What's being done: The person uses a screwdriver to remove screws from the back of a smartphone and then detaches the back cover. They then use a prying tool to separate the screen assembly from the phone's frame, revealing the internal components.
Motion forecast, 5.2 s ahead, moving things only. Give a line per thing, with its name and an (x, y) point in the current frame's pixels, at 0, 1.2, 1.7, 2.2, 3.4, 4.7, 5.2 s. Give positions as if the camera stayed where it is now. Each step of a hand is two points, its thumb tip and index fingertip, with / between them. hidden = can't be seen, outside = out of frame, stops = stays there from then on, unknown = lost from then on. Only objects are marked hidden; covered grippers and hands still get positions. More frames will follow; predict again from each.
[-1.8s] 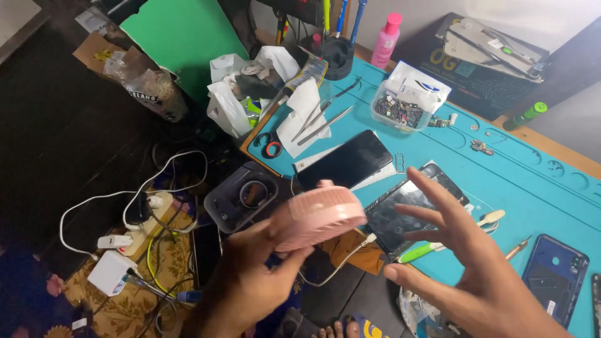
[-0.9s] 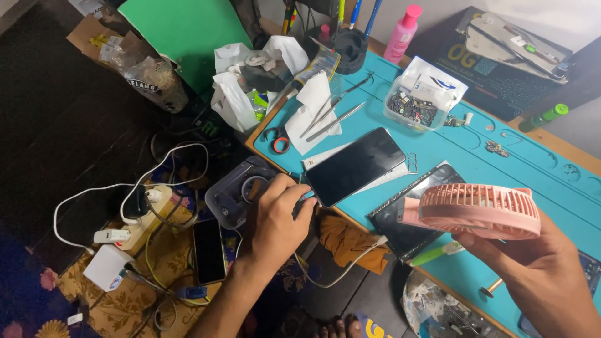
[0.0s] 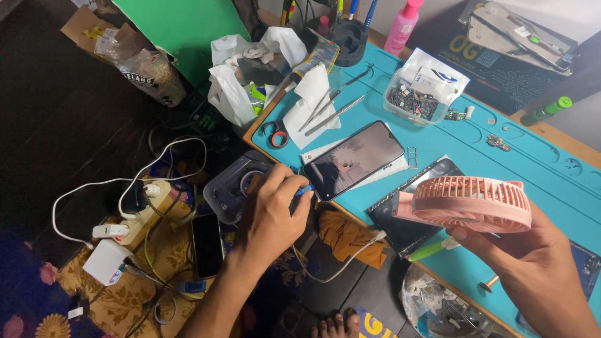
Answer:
pink portable fan: (467, 204) (439, 204) (428, 213) (418, 210) (354, 222) (292, 140) (288, 132)
charging cable with blue plug: (304, 190) (324, 210) (340, 219) (350, 238) (307, 252) (259, 187) (260, 180)
left hand: (308, 193)/(304, 188) (346, 229)/(347, 222) (337, 230)/(361, 229) (351, 241)/(362, 227) (345, 256)/(345, 240) (295, 167)/(289, 143) (290, 159)/(286, 139)
right hand: (456, 230)/(464, 196) (433, 228)/(423, 218) (423, 235)/(419, 207) (417, 238)/(411, 212) (371, 251)/(361, 204) (375, 198)/(370, 161) (345, 203)/(328, 146)

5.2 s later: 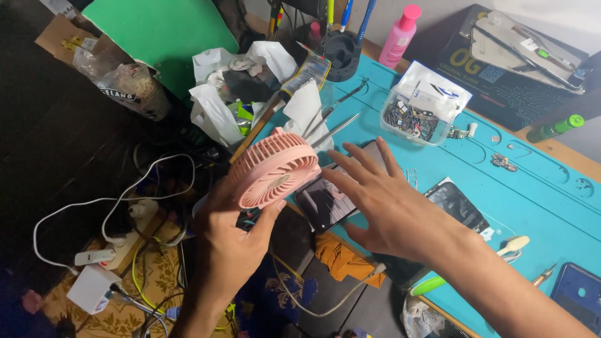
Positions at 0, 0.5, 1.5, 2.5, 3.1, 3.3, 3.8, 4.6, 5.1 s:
pink portable fan: (274, 171) (267, 168) (337, 165) (338, 164) (338, 164) (338, 164) (335, 161) (352, 170) (352, 170)
black smartphone with white paper backing: (333, 195) (336, 190) (537, 212) (592, 189) outside stops
charging cable with blue plug: (246, 221) (245, 222) hidden (299, 187) (299, 187) (299, 187) (291, 196) (346, 217) (400, 237)
gold precision screwdriver: (541, 279) (541, 279) (541, 279) (541, 279) (541, 279) (541, 279) (541, 279) (541, 279) (520, 280)
left hand: (280, 196)/(274, 174) (276, 197)/(275, 177) (321, 186)/(318, 174) (307, 217)/(287, 185) (312, 202)/(288, 175) (319, 198)/(292, 169) (317, 192)/(295, 171) (464, 261)/(462, 238) (526, 307)/(517, 279)
right hand: (342, 232)/(322, 172) (355, 237)/(328, 164) (516, 251)/(524, 176) (564, 219)/(595, 161) (511, 223)/(520, 178) (423, 220)/(426, 175) (401, 206)/(402, 159) outside outside

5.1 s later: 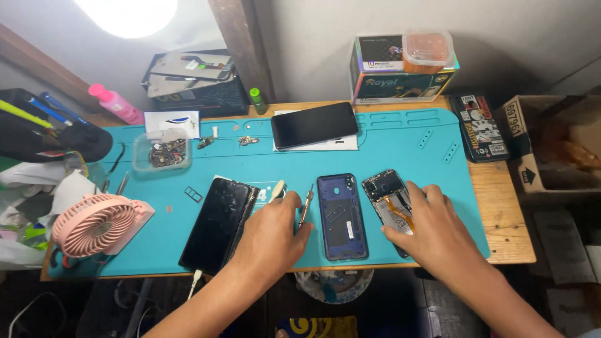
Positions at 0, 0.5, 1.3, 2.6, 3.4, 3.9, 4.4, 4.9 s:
opened smartphone with exposed battery: (392, 208) (400, 205) (382, 221) (376, 222) (374, 225) (377, 225) (384, 226) (374, 236)
gold precision screwdriver: (305, 208) (307, 209) (333, 217) (336, 218) (336, 217) (338, 217) (344, 215) (352, 212)
black motherboard cover plate: (382, 184) (390, 180) (383, 189) (373, 197) (369, 200) (375, 195) (384, 192) (370, 201)
left hand: (309, 225)/(298, 210) (306, 212)/(311, 214) (332, 223)/(331, 216) (340, 228)/(329, 223) (339, 225)/(327, 224) (339, 230)/(327, 235) (333, 232)/(320, 246) (345, 220)/(347, 210)
right hand: (386, 228)/(409, 182) (387, 230)/(411, 185) (376, 225)/(369, 192) (373, 233)/(365, 200) (370, 235)/(360, 203) (373, 232)/(366, 202) (379, 227)/(371, 195) (371, 230)/(357, 200)

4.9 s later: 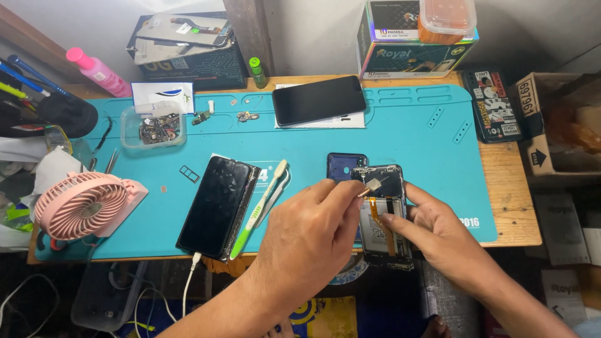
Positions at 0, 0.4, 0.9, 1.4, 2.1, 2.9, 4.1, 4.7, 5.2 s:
opened smartphone with exposed battery: (383, 217) (384, 219) (387, 219) (386, 232) (379, 231) (376, 231) (377, 230) (384, 220) (388, 218)
gold precision screwdriver: (363, 192) (347, 189) (336, 186) (351, 200) (346, 192) (333, 192) (330, 186) (354, 192) (369, 188)
black motherboard cover plate: (380, 181) (380, 181) (381, 182) (376, 191) (374, 191) (370, 192) (370, 193) (376, 179) (376, 173)
left hand: (357, 200)/(359, 190) (349, 199)/(347, 186) (342, 197)/(338, 186) (355, 205)/(351, 184) (350, 194)/(349, 182) (349, 192)/(350, 189) (351, 193)/(351, 188) (357, 197)/(355, 176) (361, 193)/(360, 171)
right hand: (381, 211)/(365, 180) (384, 211)/(364, 184) (385, 212)/(367, 185) (381, 218)/(362, 183) (377, 222)/(364, 187) (373, 223)/(355, 189) (374, 222)/(355, 189) (379, 207)/(367, 172) (380, 198)/(366, 163)

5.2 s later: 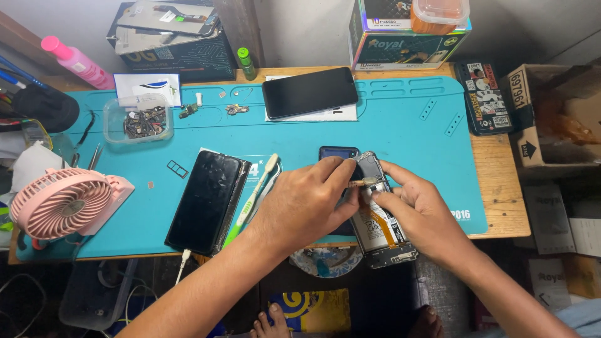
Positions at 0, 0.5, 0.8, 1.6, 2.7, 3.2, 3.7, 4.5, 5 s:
opened smartphone with exposed battery: (380, 212) (378, 210) (377, 197) (371, 199) (370, 198) (361, 196) (358, 191) (362, 189) (384, 182)
gold precision screwdriver: (362, 182) (359, 185) (319, 169) (321, 170) (321, 170) (315, 171) (330, 168) (331, 167) (316, 166)
black motherboard cover plate: (369, 167) (369, 169) (372, 161) (369, 164) (369, 165) (363, 164) (365, 162) (365, 167) (340, 177)
left hand: (354, 187)/(353, 165) (352, 186)/(352, 171) (337, 171)/(338, 173) (343, 172)/(341, 186) (341, 174)/(336, 190) (353, 176)/(339, 179) (376, 181)/(350, 167) (372, 182)/(347, 169) (356, 185)/(328, 158)
right hand: (373, 192)/(359, 156) (375, 184)/(358, 167) (382, 174)/(372, 162) (378, 181)/(371, 162) (381, 184)/(372, 157) (375, 191)/(370, 155) (365, 198)/(370, 140) (372, 192)/(368, 142) (394, 182)/(396, 138)

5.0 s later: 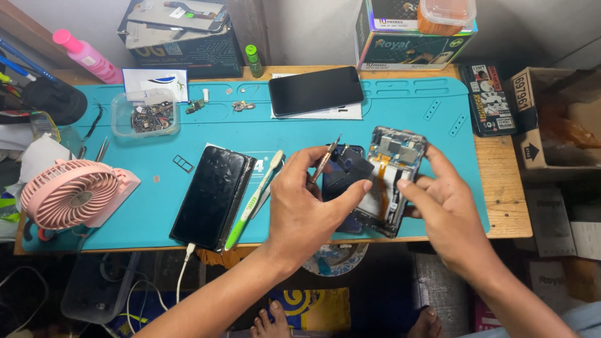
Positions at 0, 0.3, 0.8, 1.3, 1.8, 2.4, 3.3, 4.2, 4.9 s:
opened smartphone with exposed battery: (389, 180) (432, 157) (431, 162) (404, 188) (380, 206) (379, 205) (376, 206) (375, 187) (375, 186)
gold precision screwdriver: (323, 162) (332, 173) (330, 174) (342, 170) (355, 187) (349, 187) (339, 192) (327, 173) (311, 159)
black motherboard cover plate: (347, 175) (343, 191) (341, 191) (354, 189) hidden hidden hidden hidden hidden
left hand: (363, 182)/(334, 155) (347, 205)/(331, 162) (341, 200)/(333, 159) (340, 181)/(347, 163) (363, 190)/(359, 189) (359, 188)/(356, 182) (359, 190)/(359, 185) (359, 171)/(363, 176) (343, 159)/(342, 161)
right hand: (399, 180)/(402, 138) (449, 154)/(451, 123) (446, 156)/(447, 122) (407, 174)/(404, 143) (382, 199)/(376, 160) (381, 198)/(374, 159) (379, 200)/(373, 160) (375, 206)/(386, 153) (382, 195)/(393, 150)

